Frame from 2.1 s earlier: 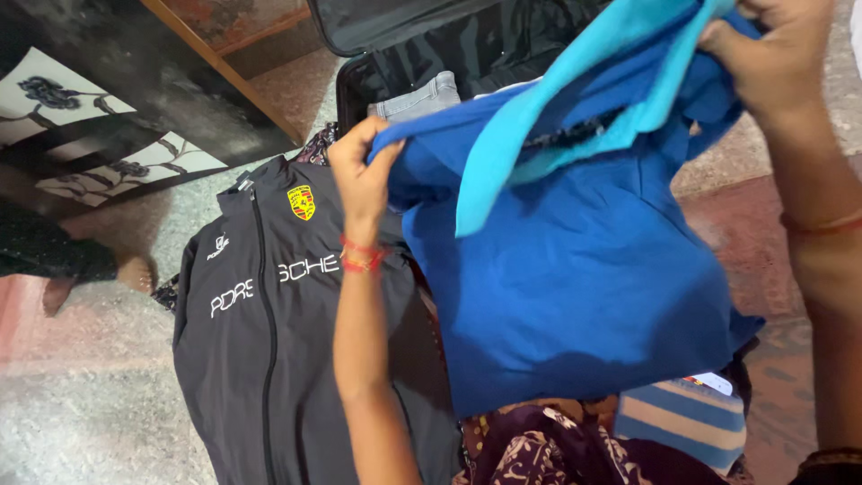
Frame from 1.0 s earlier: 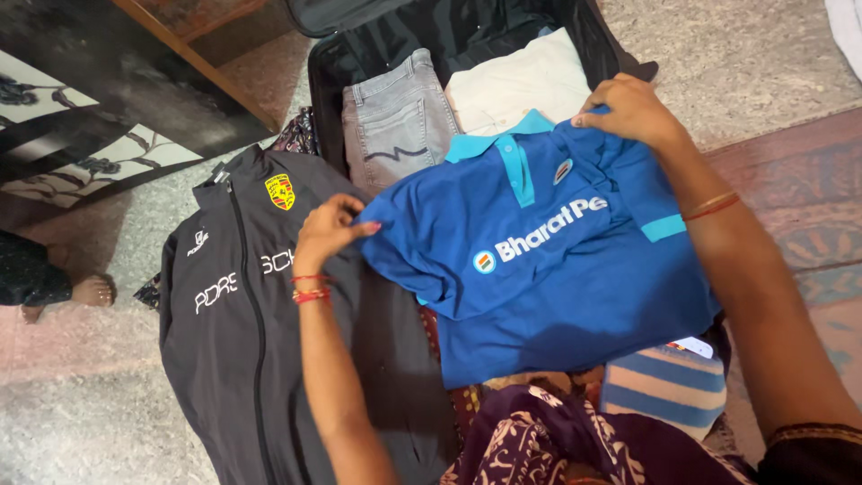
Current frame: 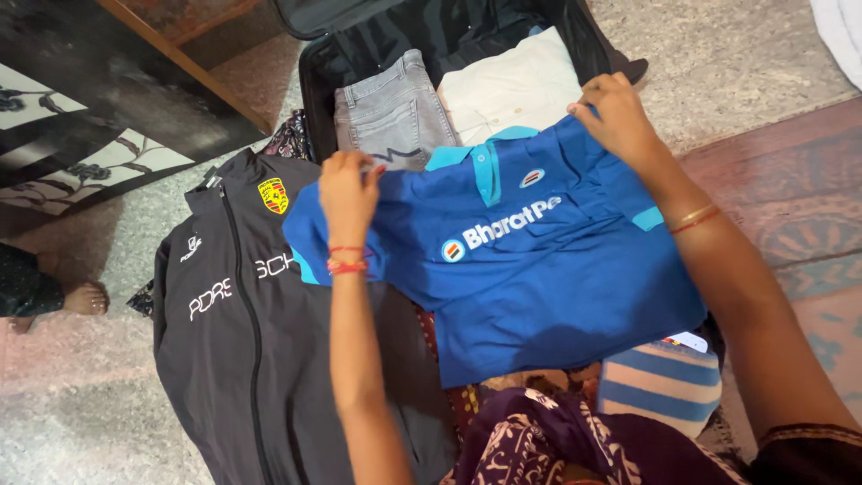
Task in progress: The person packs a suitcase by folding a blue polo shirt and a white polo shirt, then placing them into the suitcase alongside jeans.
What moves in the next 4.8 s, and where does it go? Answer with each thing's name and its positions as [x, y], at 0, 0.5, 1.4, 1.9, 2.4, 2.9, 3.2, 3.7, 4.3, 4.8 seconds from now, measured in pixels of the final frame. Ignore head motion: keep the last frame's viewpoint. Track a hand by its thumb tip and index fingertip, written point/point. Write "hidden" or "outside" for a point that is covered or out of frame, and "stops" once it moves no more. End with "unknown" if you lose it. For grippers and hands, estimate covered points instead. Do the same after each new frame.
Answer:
blue BharatPe polo shirt: [532, 253] [534, 258] [538, 245] [541, 245] [541, 244] [540, 238] [540, 244] [545, 246] [531, 234] [530, 231]
left hand: [380, 170]/[367, 163] [441, 170]/[418, 183] [409, 141]/[411, 130] [427, 129]/[429, 131] outside outside [457, 160]/[449, 148] [385, 180]/[368, 162] [377, 152]/[366, 134] [394, 229]/[367, 223]
right hand: [571, 110]/[581, 106] [609, 149]/[632, 123] [644, 25]/[637, 22] [580, 94]/[577, 87] [589, 90]/[586, 87] [589, 86]/[586, 79] [589, 92]/[584, 85] [579, 90]/[584, 80] [548, 101]/[549, 71] [565, 77]/[552, 75]

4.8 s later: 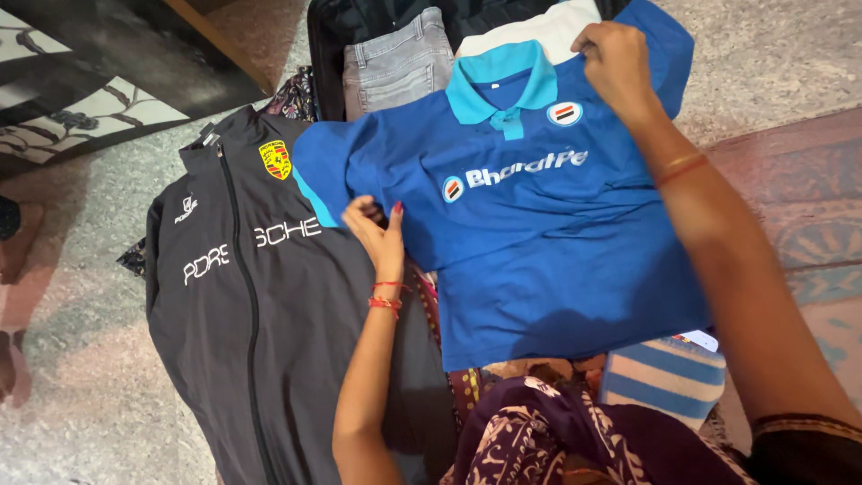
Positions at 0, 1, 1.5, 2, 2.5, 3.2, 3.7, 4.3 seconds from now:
left hand: [399, 205]/[370, 197] [454, 257]/[442, 248] [455, 244]/[443, 239] [437, 263]/[445, 251] [472, 291]/[459, 287] [443, 288]/[451, 275] [423, 292]/[432, 273] [465, 362]/[455, 340]
right hand: [593, 51]/[579, 47] [621, 82]/[616, 75] [626, 85]/[626, 66] [624, 90]/[631, 67] [670, 100]/[677, 93] [611, 151]/[634, 120] [626, 181]/[618, 173] [660, 204]/[656, 182]

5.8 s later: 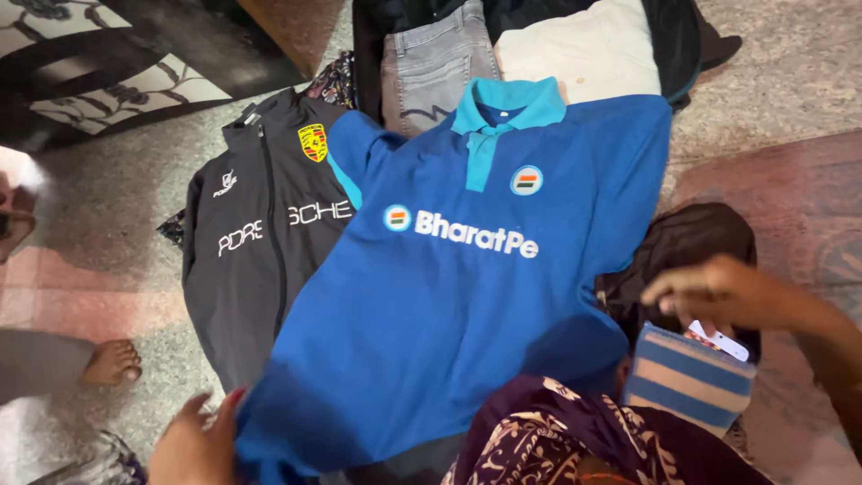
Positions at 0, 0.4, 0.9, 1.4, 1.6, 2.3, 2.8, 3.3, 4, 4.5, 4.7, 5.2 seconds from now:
blue BharatPe polo shirt: [451, 283] [456, 276] [463, 273] [435, 260] [402, 255] [359, 257] [353, 265] [349, 267] [335, 279] [340, 282] [339, 290] [345, 292]
left hand: [247, 387]/[216, 390] [340, 153]/[323, 138] [364, 131]/[348, 122] [125, 121]/[108, 117] [21, 146]/outside [282, 238]/[260, 214] [277, 354]/[234, 358] [237, 395]/[235, 404] [369, 403]/[339, 354] [391, 430]/[390, 426] outside [306, 196]/[304, 195]
right hand: [660, 306]/[639, 300] [612, 73]/[614, 66] [590, 116]/[583, 114] [540, 31]/[541, 26] [485, 42]/[490, 12] [451, 142]/[425, 125] [473, 148]/[462, 121] [441, 209]/[420, 175] [443, 236]/[422, 212] [399, 225]/[385, 216] [407, 213]/[392, 209] [390, 189]/[376, 170]

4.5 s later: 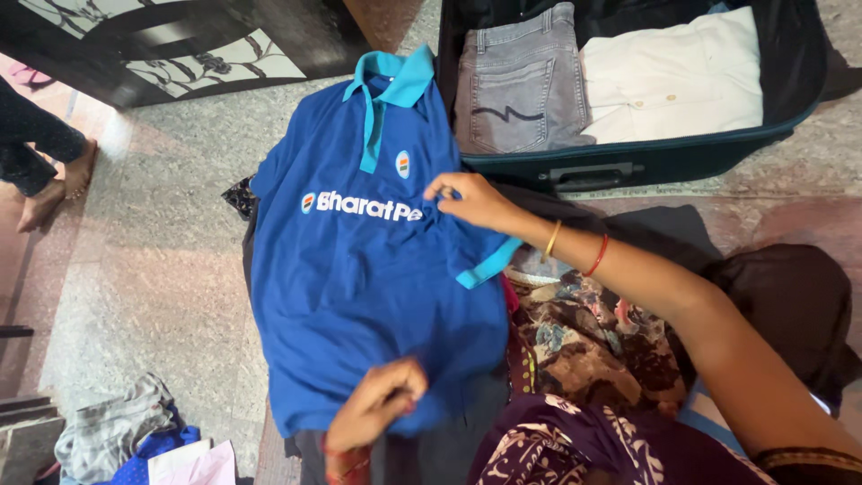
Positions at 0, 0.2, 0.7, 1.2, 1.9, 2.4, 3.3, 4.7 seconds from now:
left hand: [413, 406]/[413, 401] [412, 484]/[419, 481] [359, 166]/[356, 164] [345, 96]/[327, 80] [275, 80]/[269, 69] [340, 129]/[325, 104] [417, 151]/[427, 137] [460, 187]/[457, 166]
right hand: [444, 207]/[431, 196] [455, 196]/[441, 190] [443, 169]/[432, 148] [445, 161]/[428, 134] [419, 136]/[420, 101] [429, 97]/[439, 100] [487, 231]/[484, 220] [605, 110]/[609, 106]

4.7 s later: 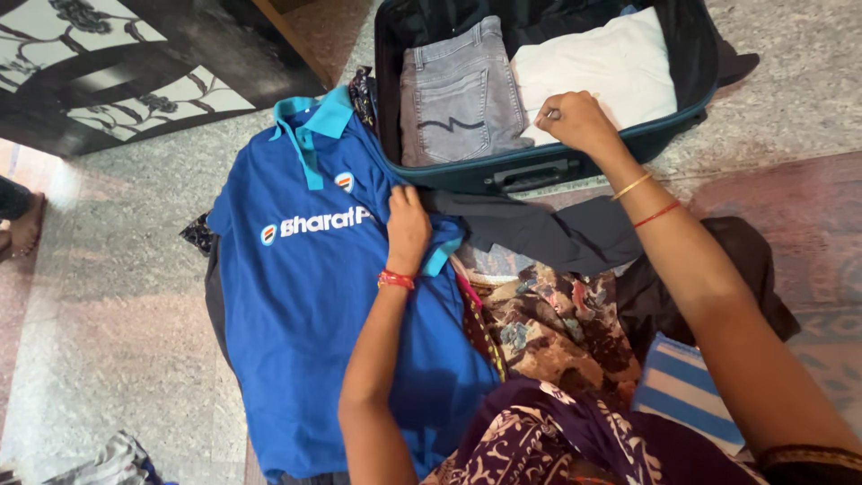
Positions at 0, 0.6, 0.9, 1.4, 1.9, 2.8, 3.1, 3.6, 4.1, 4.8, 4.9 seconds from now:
left hand: [417, 207]/[411, 188] [463, 141]/[468, 124] [400, 143]/[389, 132] [377, 172]/[374, 167] [389, 139]/[386, 125] [425, 201]/[407, 201] [408, 182]/[402, 191] [461, 148]/[455, 151] [498, 144]/[488, 127] stops
right hand: [538, 123]/[541, 118] [538, 122]/[542, 119] [538, 124]/[540, 124] [541, 120]/[543, 119] [545, 118]/[546, 117] [545, 117]/[547, 116] [541, 118]/[543, 117] [535, 128]/[535, 128] [534, 137]/[531, 136] [610, 91]/[663, 56] [609, 92]/[665, 52]

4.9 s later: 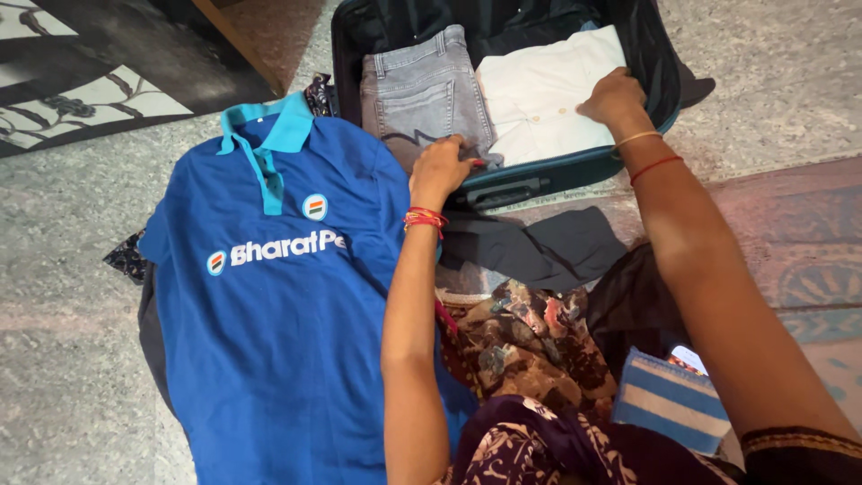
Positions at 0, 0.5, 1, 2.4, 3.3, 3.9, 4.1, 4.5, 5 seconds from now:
white polo shirt: [552, 94] [544, 93] [551, 88] [542, 170] [541, 166] [531, 184] [535, 186] [527, 195] [532, 187]
left hand: [475, 161]/[463, 145] [475, 165]/[464, 147] [477, 166]/[466, 148] [471, 149]/[456, 152] [471, 166]/[462, 132] [443, 155]/[437, 142] [450, 154]/[446, 152] [444, 172]/[445, 167] [440, 179]/[442, 175]
right hand: [576, 109]/[627, 73] [569, 111]/[582, 59] [577, 78]/[585, 43] [568, 267]/[562, 263] [607, 168]/[612, 151] [621, 106]/[638, 86] [626, 102]/[645, 86] [562, 128]/[566, 110] [588, 112]/[594, 104]

